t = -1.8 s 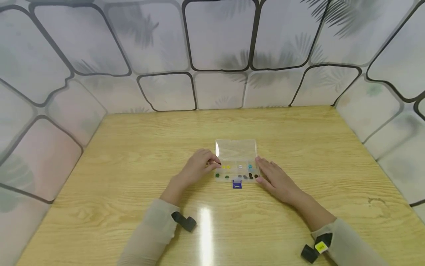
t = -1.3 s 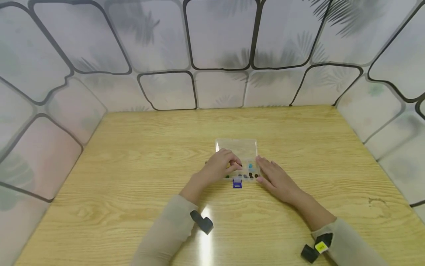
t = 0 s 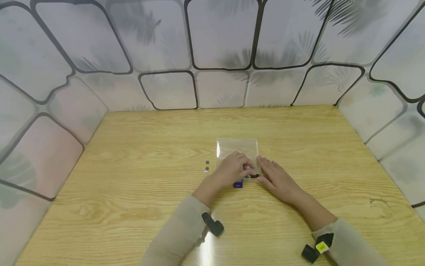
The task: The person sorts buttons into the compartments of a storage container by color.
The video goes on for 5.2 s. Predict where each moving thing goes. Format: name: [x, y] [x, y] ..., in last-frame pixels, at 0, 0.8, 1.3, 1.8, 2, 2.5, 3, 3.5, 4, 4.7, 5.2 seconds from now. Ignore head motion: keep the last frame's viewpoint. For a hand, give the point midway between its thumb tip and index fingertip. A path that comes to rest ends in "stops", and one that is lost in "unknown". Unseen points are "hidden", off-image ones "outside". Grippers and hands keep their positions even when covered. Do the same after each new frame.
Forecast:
white button: [206, 171] [206, 171] [206, 171] [206, 171] [206, 171] [206, 172] [206, 172] [212, 174] [216, 171] stops
left hand: [254, 170] [226, 166] [211, 165] [206, 168] [207, 171] [207, 173] [206, 173] [211, 175] [216, 170] stops

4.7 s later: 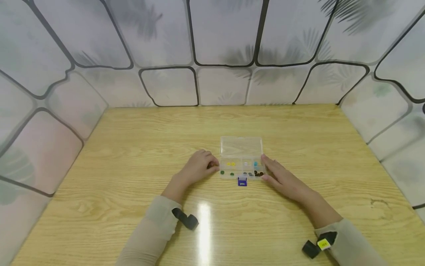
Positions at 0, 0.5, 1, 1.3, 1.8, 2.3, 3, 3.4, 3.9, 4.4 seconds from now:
white button: [218, 168] [219, 169] [218, 169] [217, 165] [229, 162] [243, 161] [244, 165] stops
left hand: [219, 167] [218, 169] [217, 169] [217, 165] [229, 162] [243, 162] [241, 162] [225, 159] [209, 158] [202, 160]

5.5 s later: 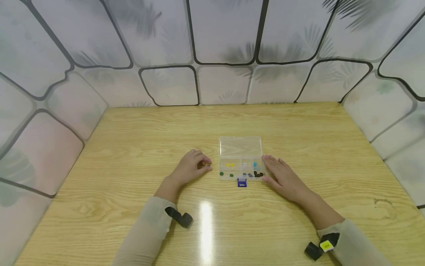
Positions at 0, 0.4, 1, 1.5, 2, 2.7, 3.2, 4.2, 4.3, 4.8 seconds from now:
gray button: [209, 166] [209, 165] [210, 166] [210, 166] [216, 161] [233, 164] [246, 167] [247, 172] stops
left hand: [211, 166] [210, 166] [210, 167] [211, 167] [216, 162] [233, 166] [246, 168] [236, 163] [231, 160] [210, 157]

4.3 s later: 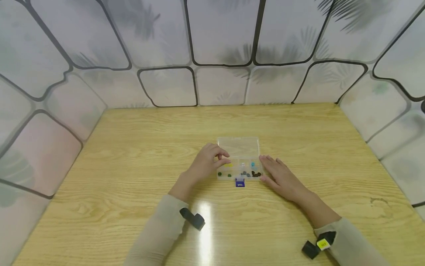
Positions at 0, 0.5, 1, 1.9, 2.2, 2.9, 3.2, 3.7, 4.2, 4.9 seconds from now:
yellow button: hidden [205, 163] [205, 163] [206, 163] [206, 163] [217, 156] [221, 157] [224, 164] stops
left hand: [229, 160] [208, 157] [205, 159] [206, 164] [207, 164] [216, 158] [220, 158] [223, 160] [213, 153] [208, 158]

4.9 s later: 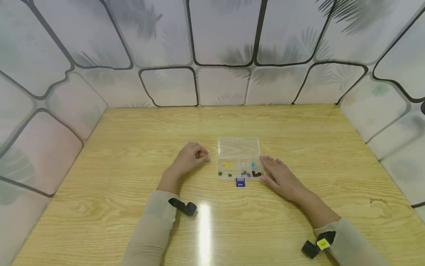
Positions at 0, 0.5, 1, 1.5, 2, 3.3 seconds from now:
gray button: [208, 160] [208, 160] [209, 160] [208, 160] [209, 154] [245, 161]
left hand: [208, 157] [209, 160] [209, 161] [209, 161] [209, 156] [244, 163]

